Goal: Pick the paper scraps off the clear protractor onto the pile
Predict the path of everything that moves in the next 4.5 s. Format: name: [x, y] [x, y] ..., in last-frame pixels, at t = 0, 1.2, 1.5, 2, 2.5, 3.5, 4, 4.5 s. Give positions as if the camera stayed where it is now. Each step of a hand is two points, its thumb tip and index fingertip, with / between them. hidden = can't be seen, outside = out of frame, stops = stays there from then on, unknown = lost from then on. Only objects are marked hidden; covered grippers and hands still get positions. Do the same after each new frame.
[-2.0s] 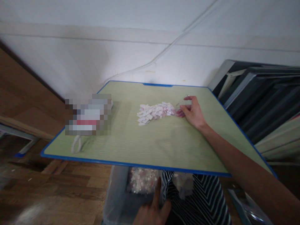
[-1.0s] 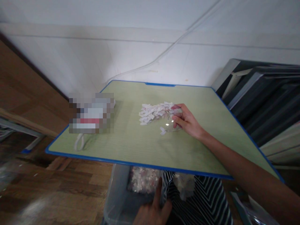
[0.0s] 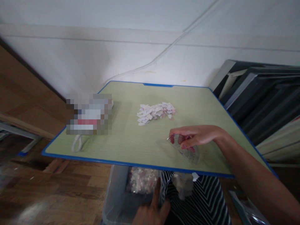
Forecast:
clear plastic protractor: [187, 148] [168, 124] [169, 122] [169, 120] [173, 121] [181, 124] [182, 128] [185, 151]
white paper scrap: hidden [158, 132] [158, 131] [158, 131] [165, 135] [177, 137] [180, 145] [195, 172]
right hand: [181, 151]/[172, 145] [165, 120]/[167, 115] [167, 119]/[169, 114] [168, 115]/[171, 111] [170, 117]/[172, 112] [176, 121]/[175, 116] [176, 125]/[174, 119] [179, 156]/[174, 151]

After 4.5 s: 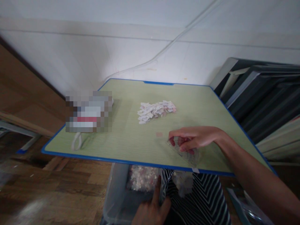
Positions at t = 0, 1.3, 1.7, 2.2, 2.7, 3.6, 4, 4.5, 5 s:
clear plastic protractor: [187, 150] [164, 125] [161, 133] [168, 128] [160, 153] [152, 146] [150, 142] [157, 139] [157, 152]
small pink paper scrap: [159, 134] [159, 134] [153, 141] [148, 144] [148, 144] [142, 151] [140, 152] hidden hidden
right hand: [180, 155]/[175, 149] [162, 123]/[167, 119] [159, 131]/[167, 126] [165, 126]/[176, 126] [160, 156]/[168, 156] [152, 140]/[153, 134] [150, 138]/[153, 132] [157, 137]/[158, 129] [156, 151]/[156, 145]

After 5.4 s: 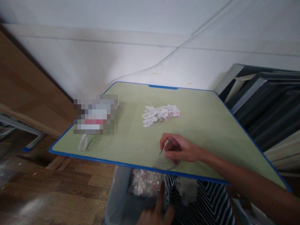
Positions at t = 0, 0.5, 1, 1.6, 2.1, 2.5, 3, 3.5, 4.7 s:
clear plastic protractor: [165, 158] [166, 150] [165, 161] [178, 176] [185, 183] [178, 182] [170, 180] [162, 178] [161, 183]
right hand: [164, 158]/[163, 151] [165, 146]/[162, 142] [163, 159]/[159, 156] [173, 175]/[165, 179] [179, 181]/[172, 186] [176, 185]/[169, 189] [176, 189]/[171, 191] [177, 188]/[172, 193] [175, 193]/[172, 196]

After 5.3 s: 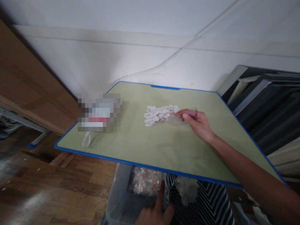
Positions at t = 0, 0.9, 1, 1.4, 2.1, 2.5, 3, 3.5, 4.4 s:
clear plastic protractor: [182, 117] [182, 121] [184, 123] [191, 129] [169, 149] [168, 144] [165, 153] [167, 156] [186, 115]
right hand: [181, 114]/[177, 117] [178, 123]/[174, 125] [179, 125]/[177, 127] [187, 130]/[187, 136] [165, 149]/[168, 152] [162, 142]/[167, 145] [159, 156]/[163, 157] [161, 160]/[165, 161] [185, 109]/[185, 114]

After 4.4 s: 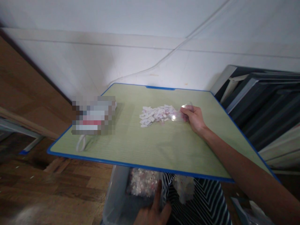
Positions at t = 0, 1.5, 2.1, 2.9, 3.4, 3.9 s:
clear plastic protractor: [180, 114] [166, 120] [175, 127] [181, 125] [184, 130] [182, 134]
pair of white paper scraps: hidden hidden hidden [166, 139] [169, 143] [172, 145]
right hand: [179, 108]/[180, 113] [161, 122]/[157, 121] [170, 131]/[166, 133] [175, 128]/[174, 131] [176, 133]/[177, 136] [176, 135]/[178, 140]

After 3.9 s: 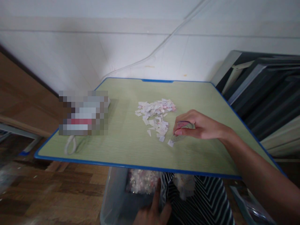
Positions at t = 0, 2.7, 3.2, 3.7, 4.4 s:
clear plastic protractor: [182, 131] [187, 128] [188, 135] [189, 143] [196, 153]
pair of white paper scraps: [171, 143] [173, 143] [177, 150] [185, 160] [199, 179]
right hand: [175, 132]/[177, 137] [180, 131]/[183, 136] [182, 138]/[187, 142] [184, 149]/[184, 150] [194, 158]/[194, 161]

